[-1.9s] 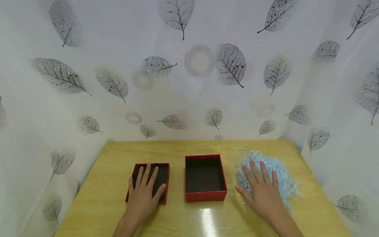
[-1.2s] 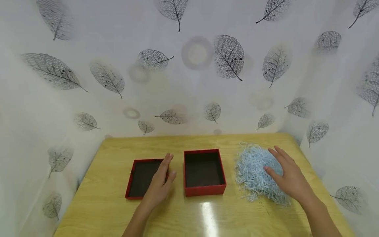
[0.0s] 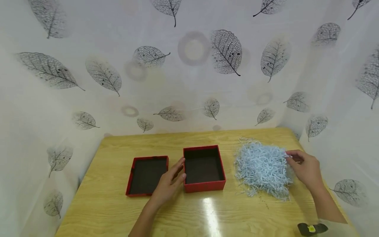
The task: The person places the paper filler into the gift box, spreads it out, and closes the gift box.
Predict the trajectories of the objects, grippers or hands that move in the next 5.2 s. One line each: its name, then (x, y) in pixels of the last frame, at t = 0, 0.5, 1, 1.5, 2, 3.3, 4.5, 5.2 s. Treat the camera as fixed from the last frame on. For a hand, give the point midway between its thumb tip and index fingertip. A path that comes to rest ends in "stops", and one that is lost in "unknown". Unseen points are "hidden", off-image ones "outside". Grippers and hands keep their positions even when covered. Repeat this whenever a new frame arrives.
tuft of light blue shredded paper: (280, 157) (285, 144) (285, 126) (245, 119) (208, 137) (199, 167) (197, 170) (200, 168)
right hand: (287, 157) (299, 141) (299, 121) (261, 113) (219, 127) (204, 151) (195, 158) (263, 142)

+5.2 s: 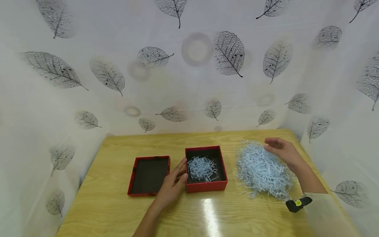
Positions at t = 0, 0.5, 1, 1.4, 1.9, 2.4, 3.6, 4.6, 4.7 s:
tuft of light blue shredded paper: hidden hidden (271, 145) (280, 132) (287, 116) (277, 100) (204, 154) (203, 170) (202, 171)
right hand: (264, 143) (262, 151) (278, 134) (290, 121) (303, 100) (297, 80) (206, 133) (202, 162) (198, 168)

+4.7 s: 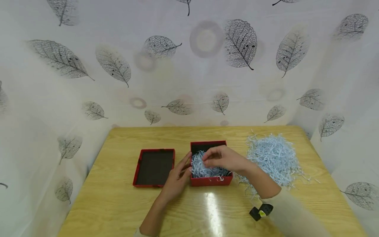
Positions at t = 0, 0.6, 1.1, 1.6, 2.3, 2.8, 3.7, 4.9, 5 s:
tuft of light blue shredded paper: hidden hidden hidden hidden hidden (274, 153) (285, 127) (247, 122) (239, 123)
right hand: (203, 162) (196, 172) (198, 171) (198, 172) (271, 131) (277, 142) (300, 115) (258, 106) (251, 108)

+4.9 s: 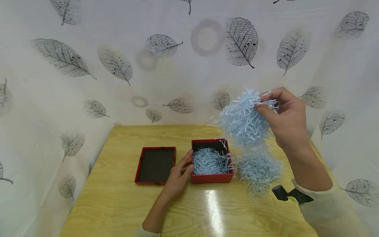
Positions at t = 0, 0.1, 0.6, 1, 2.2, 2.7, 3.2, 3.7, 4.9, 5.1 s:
tuft of light blue shredded paper: (247, 120) (239, 121) (216, 138) (210, 155) (210, 161) (210, 162) (210, 162) (210, 160) (210, 163) (210, 164)
right hand: (258, 104) (251, 106) (223, 124) (214, 143) (197, 153) (197, 149) (200, 156) (195, 165) (198, 152) (198, 154)

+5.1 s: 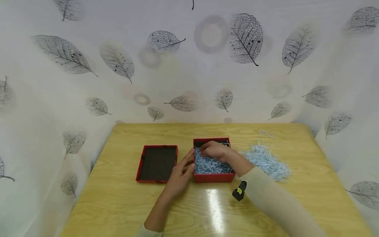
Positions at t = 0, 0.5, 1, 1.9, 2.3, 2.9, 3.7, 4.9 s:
right hand: (200, 152) (199, 150) (199, 158) (199, 167) (201, 162) (203, 173) (211, 158) (202, 158)

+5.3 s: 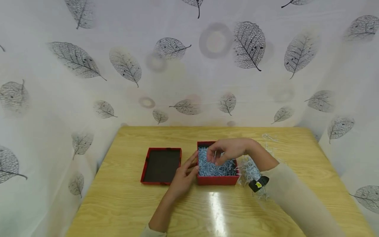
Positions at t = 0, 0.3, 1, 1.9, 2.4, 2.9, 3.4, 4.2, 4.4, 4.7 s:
tuft of light blue shredded paper: hidden hidden hidden hidden hidden hidden hidden (263, 161) (264, 154) (261, 136)
right hand: (212, 164) (211, 174) (208, 176) (211, 159) (205, 163) (213, 150) (271, 146) (261, 151) (263, 144) (262, 127)

